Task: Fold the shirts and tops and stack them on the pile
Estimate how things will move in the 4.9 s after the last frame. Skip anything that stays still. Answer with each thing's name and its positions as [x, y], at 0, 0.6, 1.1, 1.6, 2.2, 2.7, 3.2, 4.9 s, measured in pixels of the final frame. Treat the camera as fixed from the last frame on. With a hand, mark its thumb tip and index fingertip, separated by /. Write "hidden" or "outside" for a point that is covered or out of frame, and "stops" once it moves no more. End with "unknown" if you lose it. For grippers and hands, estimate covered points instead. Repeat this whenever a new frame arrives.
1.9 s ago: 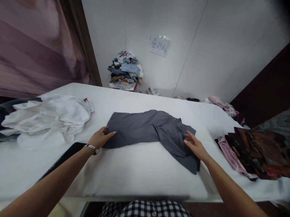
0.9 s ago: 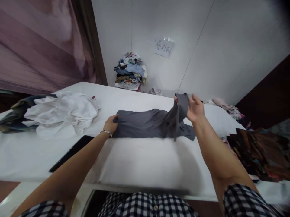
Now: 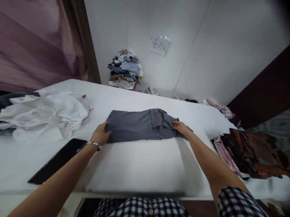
left hand: [110, 130]/[108, 121] [109, 130]/[106, 122] [108, 130]/[107, 122] [110, 132]/[108, 126] [108, 127]/[109, 123] [113, 123]/[114, 122] [129, 137]/[129, 130] [131, 84]/[129, 82]

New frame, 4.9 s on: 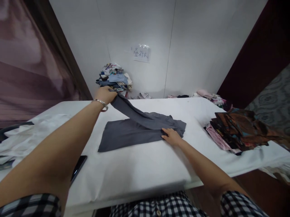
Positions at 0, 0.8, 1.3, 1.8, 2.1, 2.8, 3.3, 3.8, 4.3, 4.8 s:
dark gray shirt: [144, 130] [143, 131] [143, 131] [144, 131] [142, 130] [144, 137] stops
right hand: [163, 136]/[162, 129] [175, 130]/[171, 128] [177, 134]/[174, 132] [179, 134]/[175, 131] [177, 140]/[170, 136] [187, 145]/[178, 142] [166, 114]/[164, 115] [151, 135]/[149, 136] [169, 121]/[168, 120] [176, 85]/[177, 85]

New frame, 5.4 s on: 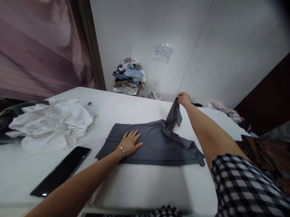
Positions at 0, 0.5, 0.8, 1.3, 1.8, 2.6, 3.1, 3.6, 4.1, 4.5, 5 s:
left hand: [142, 143]/[140, 134] [142, 140]/[140, 134] [134, 127]/[133, 124] [129, 127]/[128, 126] [124, 126]/[127, 125] [121, 137]/[123, 140] [123, 140]/[123, 140] [142, 132]/[136, 128] [134, 118]/[133, 113] [123, 129]/[121, 121] [117, 133]/[116, 125]
right hand: [177, 98]/[176, 95] [171, 136]/[171, 132] [185, 128]/[184, 129] [173, 123]/[175, 121] [175, 122]/[172, 122] [174, 123]/[173, 124] [167, 115]/[166, 114] [167, 151]/[161, 149] [179, 141]/[172, 134] [173, 143]/[168, 139] [178, 134]/[177, 135]

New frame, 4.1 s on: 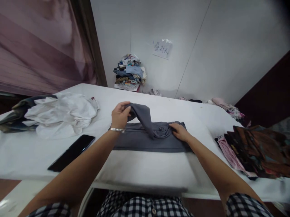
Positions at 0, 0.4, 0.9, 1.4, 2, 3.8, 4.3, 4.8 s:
left hand: [131, 109]/[131, 105] [122, 117]/[119, 110] [117, 122]/[116, 116] [110, 121]/[109, 118] [106, 114]/[113, 119] [116, 129]/[113, 124] [114, 133]/[108, 125] [113, 131]/[107, 126]
right hand: [175, 132]/[168, 126] [168, 133]/[164, 131] [173, 125]/[172, 126] [174, 129]/[174, 129] [174, 121]/[174, 123] [150, 139]/[150, 130] [142, 146]/[142, 135] [146, 141]/[144, 141]

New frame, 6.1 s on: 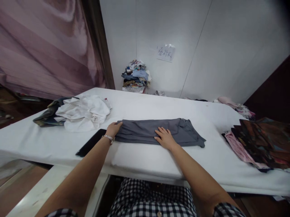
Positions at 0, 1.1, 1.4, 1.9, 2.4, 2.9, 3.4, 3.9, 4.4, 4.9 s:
dark gray shirt: [157, 132] [156, 131] [157, 132] [164, 132] [170, 132] [170, 132] [148, 132] [147, 131] [160, 131] [162, 131]
right hand: [155, 137]/[155, 130] [152, 140]/[151, 132] [152, 141]/[150, 133] [165, 128]/[163, 123] [171, 123]/[170, 119] [161, 133]/[158, 128] [166, 128]/[162, 125] [170, 125]/[166, 123] [171, 124]/[171, 121] [174, 126]/[173, 120]

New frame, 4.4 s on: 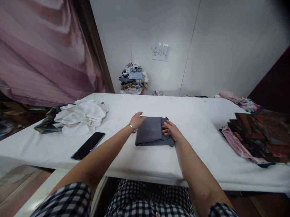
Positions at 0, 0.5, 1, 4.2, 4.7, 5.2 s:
dark gray shirt: [153, 131] [156, 131] [157, 131] [263, 123] [261, 124] hidden
left hand: [147, 117]/[144, 113] [143, 122]/[142, 127] [150, 128]/[147, 127] unknown
right hand: [164, 123]/[165, 120] [167, 125]/[167, 119] [166, 128]/[170, 123] [247, 122]/[256, 117] [236, 119]/[238, 113] [162, 131]/[162, 126]

